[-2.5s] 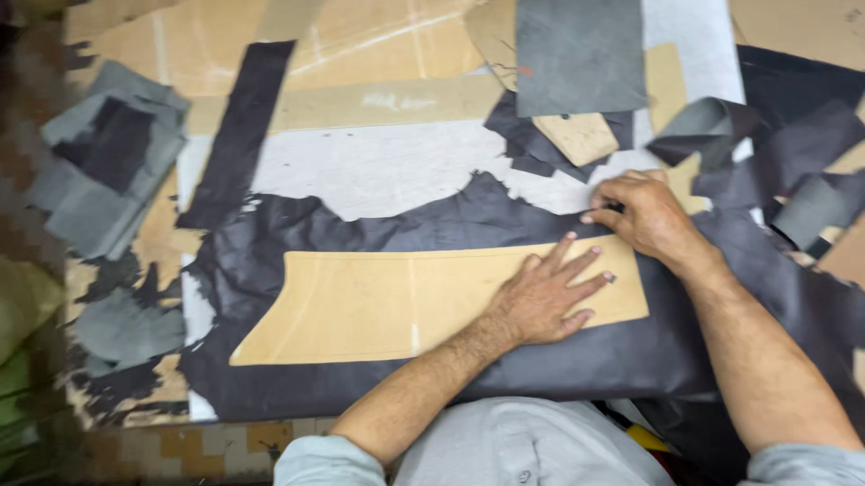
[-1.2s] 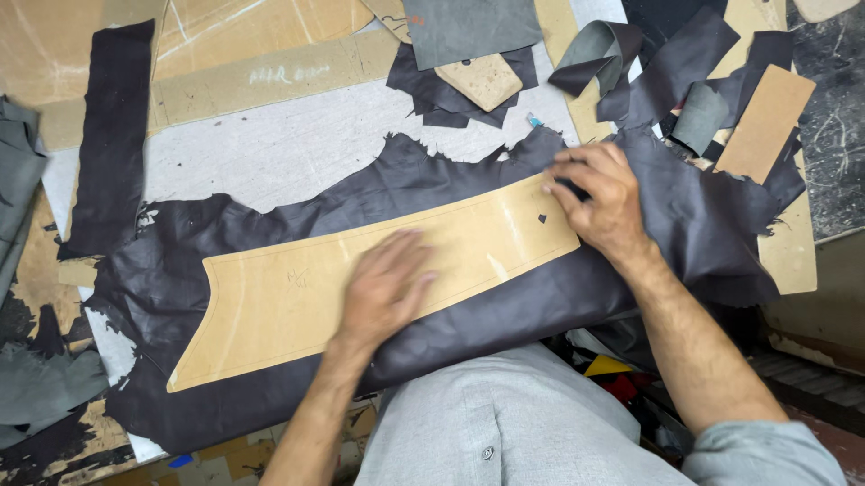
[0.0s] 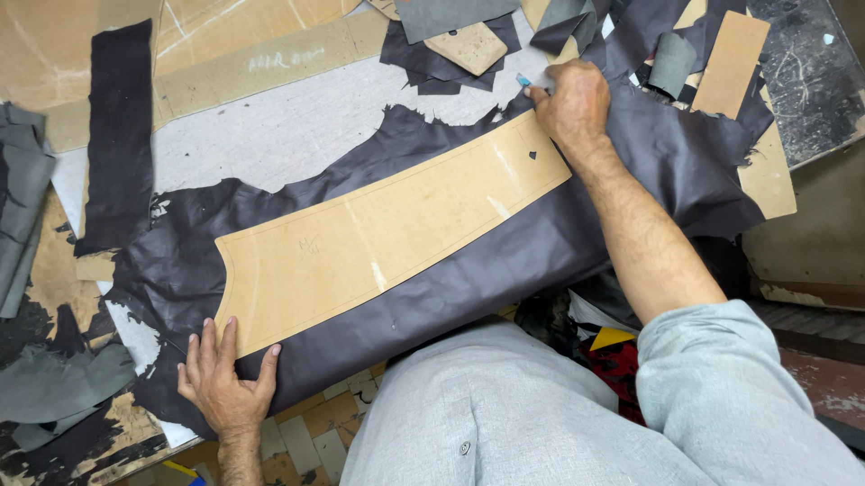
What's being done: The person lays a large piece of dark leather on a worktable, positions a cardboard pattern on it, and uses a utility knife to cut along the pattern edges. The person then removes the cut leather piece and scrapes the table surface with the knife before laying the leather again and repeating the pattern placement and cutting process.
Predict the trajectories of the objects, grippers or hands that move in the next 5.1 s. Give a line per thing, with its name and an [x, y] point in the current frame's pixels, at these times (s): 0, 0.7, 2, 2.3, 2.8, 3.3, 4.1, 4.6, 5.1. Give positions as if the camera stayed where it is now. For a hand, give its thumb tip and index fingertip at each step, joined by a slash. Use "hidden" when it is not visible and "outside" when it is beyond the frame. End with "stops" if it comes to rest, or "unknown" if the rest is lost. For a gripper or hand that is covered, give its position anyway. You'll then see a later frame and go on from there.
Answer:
long curved tan cardboard pattern: [385, 238] [389, 236] [369, 234] [361, 241] [349, 238] [336, 242] [330, 245] [353, 236] [356, 233]
teal utility knife: [526, 84] [554, 18] [362, 39] [238, 155] [232, 152] [254, 144] stops
large dark leather hide: [439, 286] [439, 286] [439, 286] [428, 283] [353, 304] [121, 369] [121, 369] [104, 347] [276, 300]
left hand: [277, 349]/[232, 322] [277, 347]/[234, 320] [279, 344]/[235, 318] [314, 310]/[275, 273] [318, 306]/[293, 255] [226, 317]/[198, 299] [242, 343]/[205, 331] [179, 318]/[100, 326] [194, 298]/[161, 308]
right hand: [534, 89]/[547, 73] [531, 21]/[542, 23] [337, 81]/[323, 71] [232, 188]/[216, 156] [217, 175]/[222, 168] [218, 220]/[198, 199] [255, 285]/[214, 278] [295, 273]/[279, 268] [291, 279]/[277, 272]

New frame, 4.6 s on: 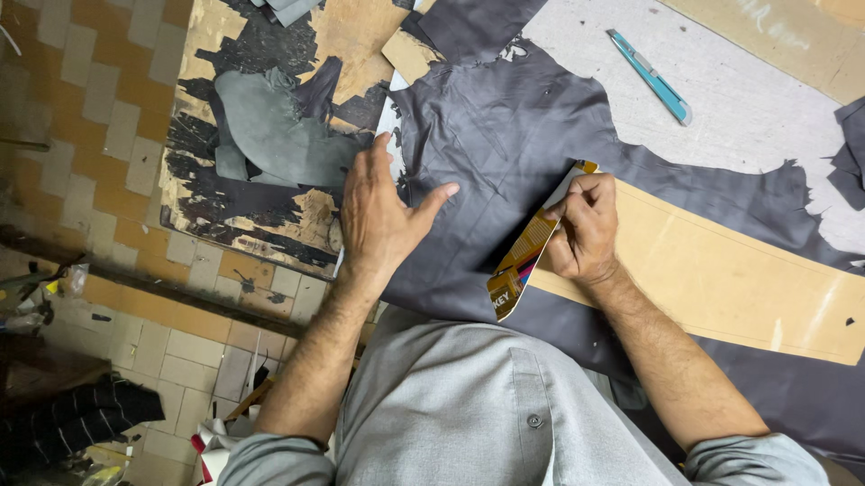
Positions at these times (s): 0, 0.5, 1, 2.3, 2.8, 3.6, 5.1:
long curved tan cardboard pattern: [683, 273] [687, 272] [697, 276] [669, 265] [663, 277] [672, 271] [666, 270]
large dark leather hide: [716, 364] [727, 361] [770, 354] [703, 367] stops
left hand: [453, 188]/[385, 133] [450, 164]/[413, 144] [446, 172]/[413, 143] [478, 275]/[481, 226] [487, 275]/[491, 227] [497, 278]/[496, 226] [496, 278]/[495, 225]
right hand: [563, 232]/[556, 216] [556, 234]/[551, 217] [523, 226]/[506, 189] [820, 368]/[843, 350] [818, 372]/[832, 353] [827, 372]/[843, 354] [819, 366]/[833, 352]

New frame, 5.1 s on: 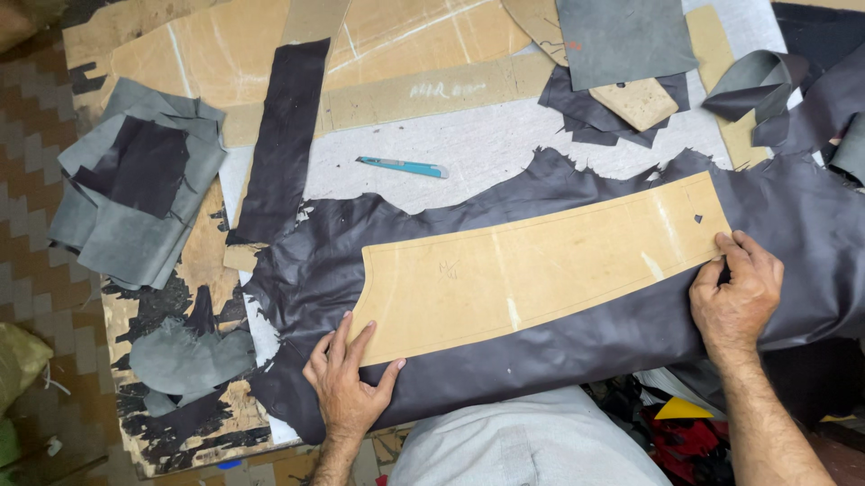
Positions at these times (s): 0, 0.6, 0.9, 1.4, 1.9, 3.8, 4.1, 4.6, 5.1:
long curved tan cardboard pattern: [527, 273] [528, 272] [528, 272] [523, 276] [522, 276] [536, 271] [511, 279] [496, 276] [497, 286]
large dark leather hide: [568, 337] [568, 337] [568, 337] [568, 337] [568, 337] [568, 337] [568, 337] [558, 341] [520, 356]
left hand: [402, 364]/[371, 326] [402, 364]/[371, 326] [400, 365]/[371, 328] [399, 366]/[371, 329] [399, 368]/[371, 330] [415, 358]/[386, 323] [445, 338]/[418, 285] [437, 319]/[435, 272] [437, 336]/[407, 300]
right hand: [722, 263]/[720, 245] [721, 261]/[720, 246] [720, 257]/[720, 242] [711, 262]/[725, 235] [713, 261]/[728, 235] [685, 230]/[681, 210] [433, 221]/[425, 191] [388, 196]/[390, 185] [376, 280]/[364, 276]

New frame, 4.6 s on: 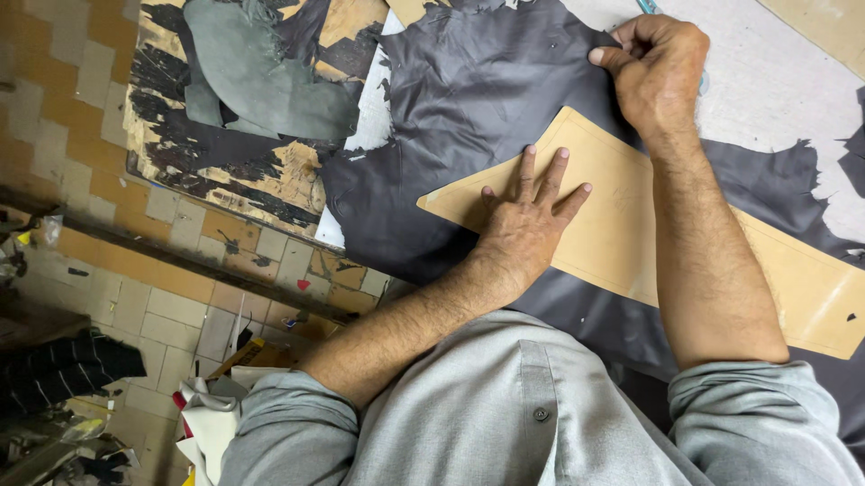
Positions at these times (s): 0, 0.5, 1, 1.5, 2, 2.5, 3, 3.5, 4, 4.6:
long curved tan cardboard pattern: [655, 236] [668, 253] [674, 255] [676, 251] [682, 242] [698, 257] [674, 261] [666, 254] [666, 255] [676, 243]
large dark leather hide: [642, 324] [614, 319] [614, 319] [712, 347] [710, 339] [674, 340] stops
left hand: [549, 228]/[587, 183] [535, 242]/[535, 189] [467, 211]/[456, 169] [432, 133]/[399, 124] [416, 118]/[390, 116] [497, 252]/[496, 182] [489, 253]/[492, 184] [482, 247]/[482, 178] stops
right hand: [598, 56]/[616, 45] [541, 150]/[536, 136] [550, 184]/[545, 165] [582, 189]/[578, 185] [521, 189]/[527, 168] [517, 188]/[525, 174] [832, 334]/outside [804, 331]/[849, 319] [763, 335]/[833, 318] [772, 316]/[841, 301]

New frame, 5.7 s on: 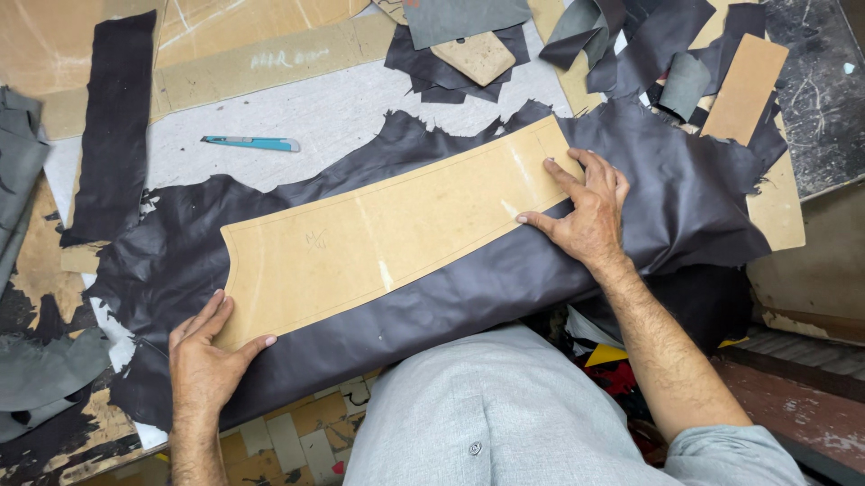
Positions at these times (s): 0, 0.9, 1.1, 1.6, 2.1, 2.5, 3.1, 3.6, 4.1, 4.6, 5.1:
large dark leather hide: [446, 289] [446, 289] [496, 280] [500, 277] [498, 274] [493, 282] stops
left hand: [273, 343]/[229, 299] [493, 226]/[540, 195] [491, 223]/[547, 191] [492, 222]/[552, 192] stops
right hand: [518, 223]/[547, 168] [521, 141]/[512, 113] [515, 136]/[517, 123] [495, 145]/[490, 131] [493, 119]/[494, 111] [528, 112]/[533, 104] [508, 124]/[509, 118] [516, 135]/[519, 129] [517, 132]/[518, 126] [519, 127]/[522, 114] [519, 133]/[521, 115]

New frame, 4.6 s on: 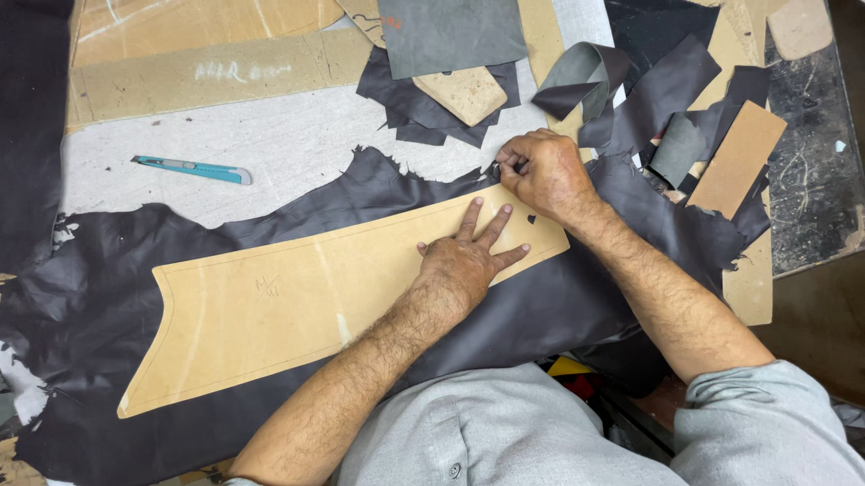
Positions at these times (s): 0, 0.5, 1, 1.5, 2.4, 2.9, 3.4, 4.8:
long curved tan cardboard pattern: [351, 286] [350, 286] [352, 284] [352, 283] [354, 284] [354, 285] [360, 282] [369, 269]
large dark leather hide: [459, 346] [460, 346] [460, 344] [458, 344] [448, 346] [436, 335] stops
left hand: [468, 276]/[527, 246] [468, 277]/[528, 247] [470, 275]/[528, 246] [468, 275]/[528, 246] [472, 276]/[525, 247] [474, 269]/[522, 244] [247, 380]/[213, 349] [215, 386]/[177, 362]
right hand: [499, 174]/[503, 161] [498, 181]/[502, 163] [493, 155]/[487, 153] [541, 154]/[535, 133] [527, 152]/[535, 147] [536, 212]/[533, 191] [534, 214]/[529, 193] [389, 174]/[373, 130]

